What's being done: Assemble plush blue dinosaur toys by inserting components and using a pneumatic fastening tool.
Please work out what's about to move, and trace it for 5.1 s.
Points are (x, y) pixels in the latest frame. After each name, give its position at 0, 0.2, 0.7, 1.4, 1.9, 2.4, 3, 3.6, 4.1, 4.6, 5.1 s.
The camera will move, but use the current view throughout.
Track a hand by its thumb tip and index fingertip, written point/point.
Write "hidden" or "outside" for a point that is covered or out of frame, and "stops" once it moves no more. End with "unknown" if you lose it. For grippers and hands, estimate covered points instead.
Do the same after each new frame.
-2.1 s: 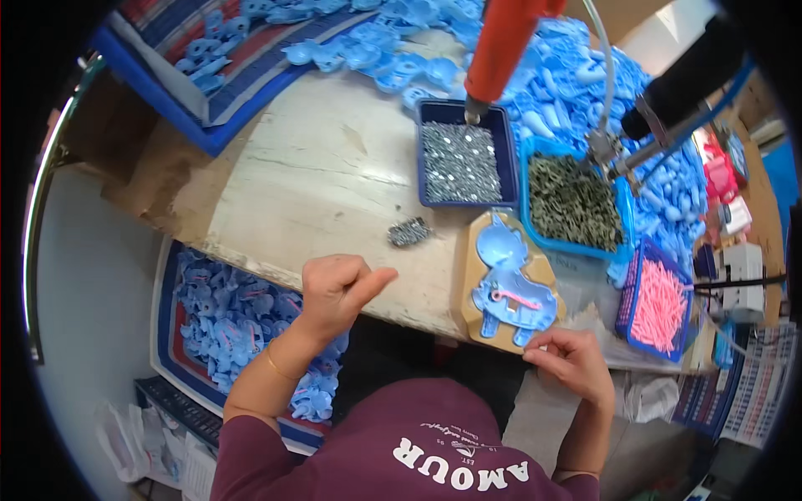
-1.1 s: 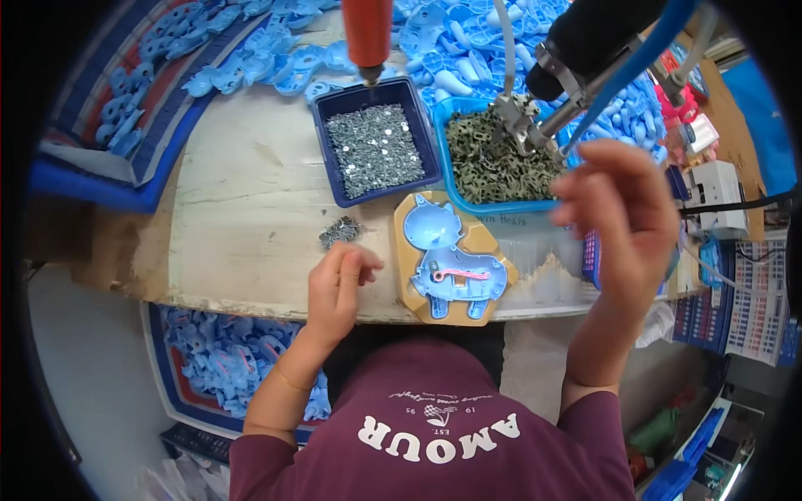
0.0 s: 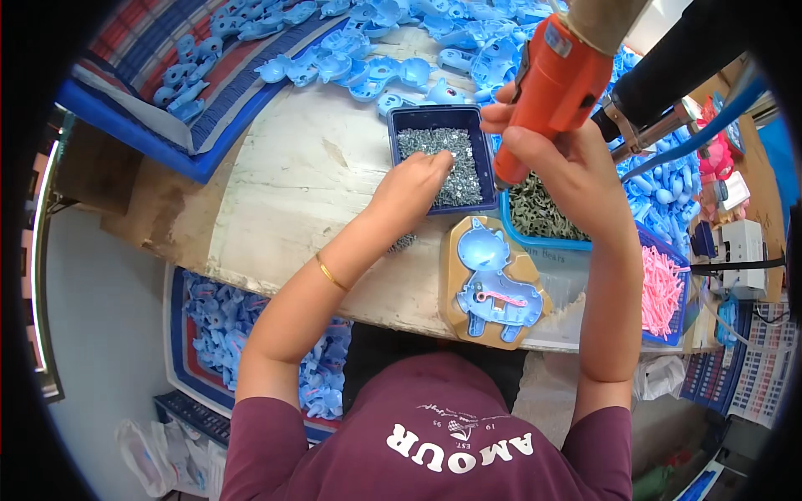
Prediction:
orange electric screwdriver: (551, 94) (583, 105) (625, 181) (623, 251) (611, 255) (614, 235) (508, 72) stops
black pneumatic fastening tool: (664, 78) (664, 78) (664, 78) (664, 78) (664, 78) (664, 78) (626, 63) (653, 237) (644, 262) (621, 275) (684, 196)
left hand: (443, 181)/(440, 175) (460, 191)/(458, 185) (503, 276)/(497, 263) (500, 322)/(508, 303) (500, 320)/(501, 307) (501, 328)/(504, 312) (456, 314)/(454, 274) (478, 317)/(476, 276) (486, 299)/(481, 287) (478, 319)/(474, 278) (472, 322)/(479, 308)
right hand: (507, 130)/(505, 93) (535, 143)/(519, 109) (547, 206)/(540, 181) (563, 267)/(559, 245) (549, 267)/(557, 257) (576, 270)/(579, 210) (676, 63)/(648, 30) (643, 213)/(624, 199) (635, 235)/(623, 224) (582, 247)/(596, 193) (717, 81)/(696, 49)

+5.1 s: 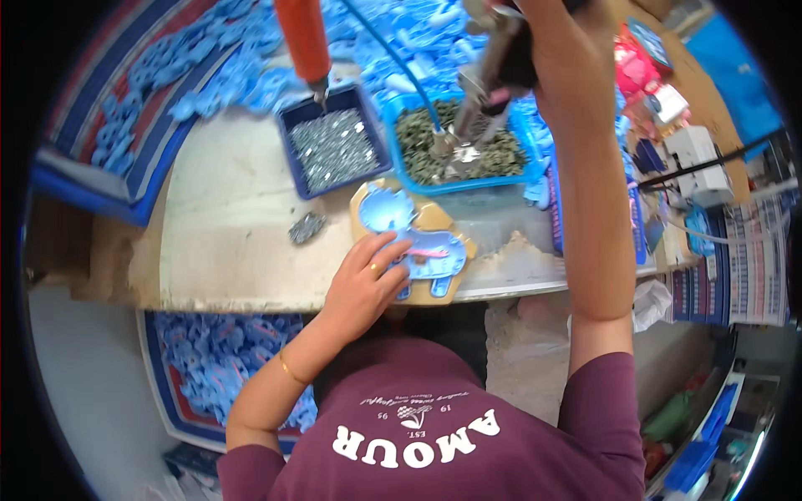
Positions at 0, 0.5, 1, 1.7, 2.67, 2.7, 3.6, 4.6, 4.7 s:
orange electric screwdriver: (303, 38) (303, 38) (303, 38) (303, 38) (303, 38) (303, 38) (525, 30) (530, 55) (533, 57)
black pneumatic fastening tool: (514, 56) outside stops
blue toy body shell with legs and pink lever: (416, 242) (224, 359) hidden hidden hidden hidden hidden hidden hidden
blue toy leg piece: hidden (531, 99) (463, 197) (446, 261) hidden hidden (446, 272) stops
blue toy leg piece: hidden hidden hidden (520, 90) (397, 263) stops
blue toy body shell: hidden hidden hidden hidden hidden hidden outside (199, 127) (199, 127)
blue toy body shell with eye: hidden hidden hidden hidden hidden hidden hidden (300, 15) (304, 32)
left hand: (404, 288)/(404, 271) (226, 383)/(211, 340) (430, 257)/(452, 218) (444, 308)/(453, 280) (253, 135)/(253, 126) (257, 118)/(257, 109) (364, 2)/outside (288, 51)/(285, 22) (286, 69)/(298, 39)
right hand: outside (525, 106)/(536, 106) (474, 190)/(460, 186) (518, 98)/(517, 91) (357, 268)/(334, 229) (329, 262)/(302, 213) (464, 36)/outside (472, 61)/(517, 26) (477, 61)/(520, 25)

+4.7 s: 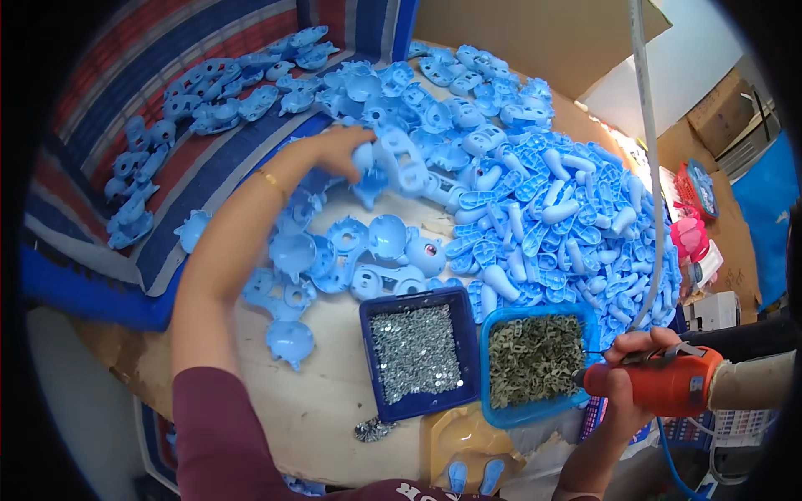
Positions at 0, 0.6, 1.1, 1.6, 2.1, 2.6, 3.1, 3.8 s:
orange electric screwdriver: (655, 381) (643, 415) (638, 404) (641, 407) (638, 407) (637, 414) (634, 411) (630, 408)
blue toy body shell with eye: (395, 160) (287, 289) stops
blue toy body shell: hidden (363, 86) (391, 104) hidden hidden hidden hidden hidden
blue toy body shell: hidden hidden hidden (446, 110) (446, 109) (386, 130) (361, 253) hidden
blue toy body shell with eye: (403, 268) (403, 268) (403, 268) (403, 268) (403, 268) (403, 268) (403, 268) (400, 248)
left hand: (351, 180)/(371, 137) (368, 87)/(329, 60) (341, 121)/(346, 109) (325, 127)/(310, 86) (479, 162)/(487, 130) (343, 145)/(380, 118) (353, 249)/(363, 197) (415, 249)/(441, 210)
right hand: (614, 376)/(662, 322) (594, 419)/(652, 357) (577, 406)/(638, 355) (579, 414)/(642, 355) (579, 413)/(644, 361) (565, 413)/(634, 362) (560, 417)/(630, 363) (562, 415)/(625, 359)

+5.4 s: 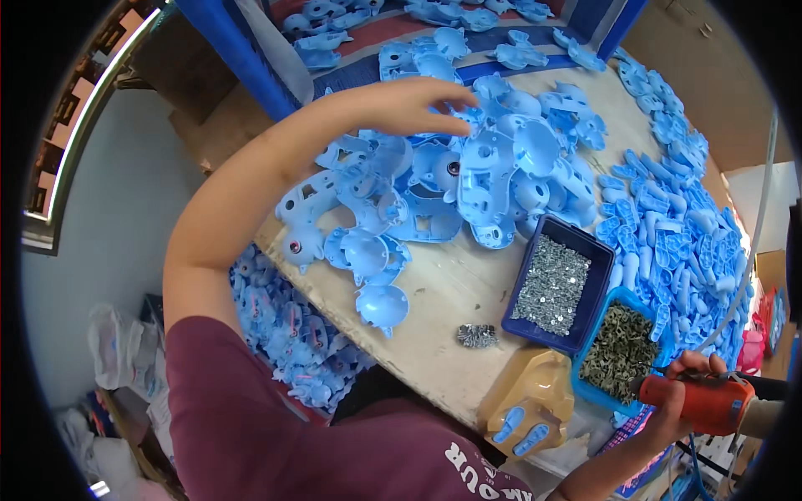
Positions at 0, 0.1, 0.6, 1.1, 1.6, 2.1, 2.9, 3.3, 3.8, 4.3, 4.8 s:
orange electric screwdriver: (699, 401) (696, 408) (694, 402) (695, 391) (694, 399) (690, 391) (687, 388) (684, 385) (685, 382) (688, 374) (683, 380)
blue toy body shell: hidden hidden hidden (339, 14) (368, 16) (432, 131) hidden hidden hidden hidden hidden
blue toy body shell: hidden hidden (456, 12) (456, 12) (456, 12) (456, 12) (461, 33) outside (484, 96) stops
blue toy body shell: (519, 53) (519, 53) (519, 53) (519, 53) (519, 53) (519, 53) (519, 53) (519, 53) (519, 53) outside hidden
left hand: (466, 131)/(471, 106) (375, 135)/(356, 117) (353, 146)/(339, 135) (350, 59)/(335, 17) (363, 48)/(374, 23) (463, 124)/(502, 99) (417, 37)/(427, 25) outside (507, 36)/(510, 31) outside outside
right hand: (675, 389)/(718, 357) (669, 396)/(713, 361) (671, 385)/(711, 355) (660, 380)/(705, 350) (664, 378)/(707, 349) (659, 374)/(701, 347) (658, 367)/(696, 346) (649, 365)/(690, 342) (646, 368)/(688, 339) (657, 354)/(696, 332) (653, 356)/(682, 346)

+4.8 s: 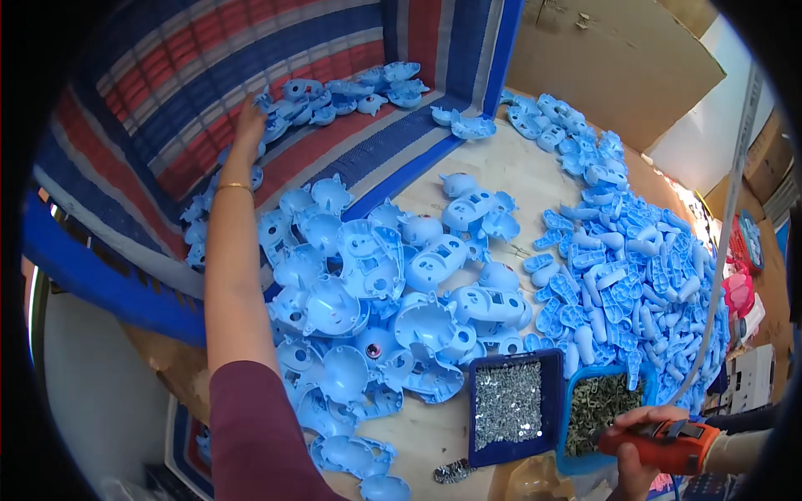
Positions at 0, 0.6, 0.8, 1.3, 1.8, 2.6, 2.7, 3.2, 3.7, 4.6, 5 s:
orange electric screwdriver: (662, 446) (656, 455) (656, 453) (657, 449) (653, 455) (651, 461) (651, 459) (654, 454) (650, 468) (655, 444) (577, 472)
blue toy body shell: hidden hidden hidden hidden hidden hidden hidden hidden (259, 185) (316, 145) (292, 163)
blue toy body shell: (269, 110) (337, 146) (323, 234) (311, 242) (311, 242) hidden hidden hidden hidden hidden hidden
left hand: (268, 110)/(254, 95) (247, 100)/(279, 91) (305, 112)/(350, 122) (323, 157)/(307, 133) (328, 198)/(331, 189) (376, 147)/(363, 120) (297, 138)/(279, 131) (247, 200)/(229, 193) (287, 205)/(259, 199) (280, 191)/(286, 167) (264, 215)/(262, 178)
right hand: (621, 447)/(655, 409) (616, 455)/(655, 411) (618, 453)/(657, 408) (618, 452)/(656, 408) (611, 452)/(648, 408) (615, 450)/(653, 397) (615, 450)/(652, 400) (611, 446)/(646, 404) (598, 454)/(636, 413) (572, 439)/(600, 388) (558, 473)/(599, 420)

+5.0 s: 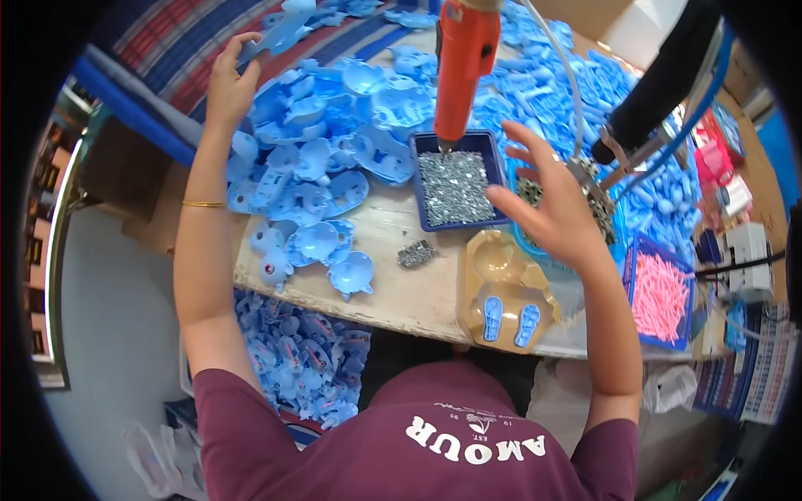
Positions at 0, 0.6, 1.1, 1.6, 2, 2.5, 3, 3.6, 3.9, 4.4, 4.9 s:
blue toy body shell: (278, 31) (426, 255) (507, 285) (507, 291) stops
small olive-green plastic piece: hidden hidden hidden hidden hidden (577, 218) (583, 225) (543, 276) (539, 278) (533, 288) (526, 297)
pink plastic lever: hidden hidden hidden hidden hidden hidden hidden (641, 285) (661, 261) (546, 291) (531, 301)
left hand: (262, 55)/(261, 37) (403, 289)/(411, 259) (482, 325)/(482, 253) (504, 325)/(522, 274) (508, 328)/(525, 284) (508, 327)/(522, 287) (537, 292)/(552, 260) (546, 282)/(549, 275) (536, 262)/(536, 267) (537, 271)/(532, 281) (531, 280)/(523, 295)
right hand: (495, 190)/(508, 125) (506, 270)/(513, 206) (533, 331)/(529, 311) (533, 331)/(538, 292) (530, 331)/(538, 293) (575, 232)/(576, 219) (585, 229)/(582, 227) (639, 284)/(641, 282) (660, 268)/(657, 260) (553, 300)/(553, 276) (538, 307)/(537, 295)

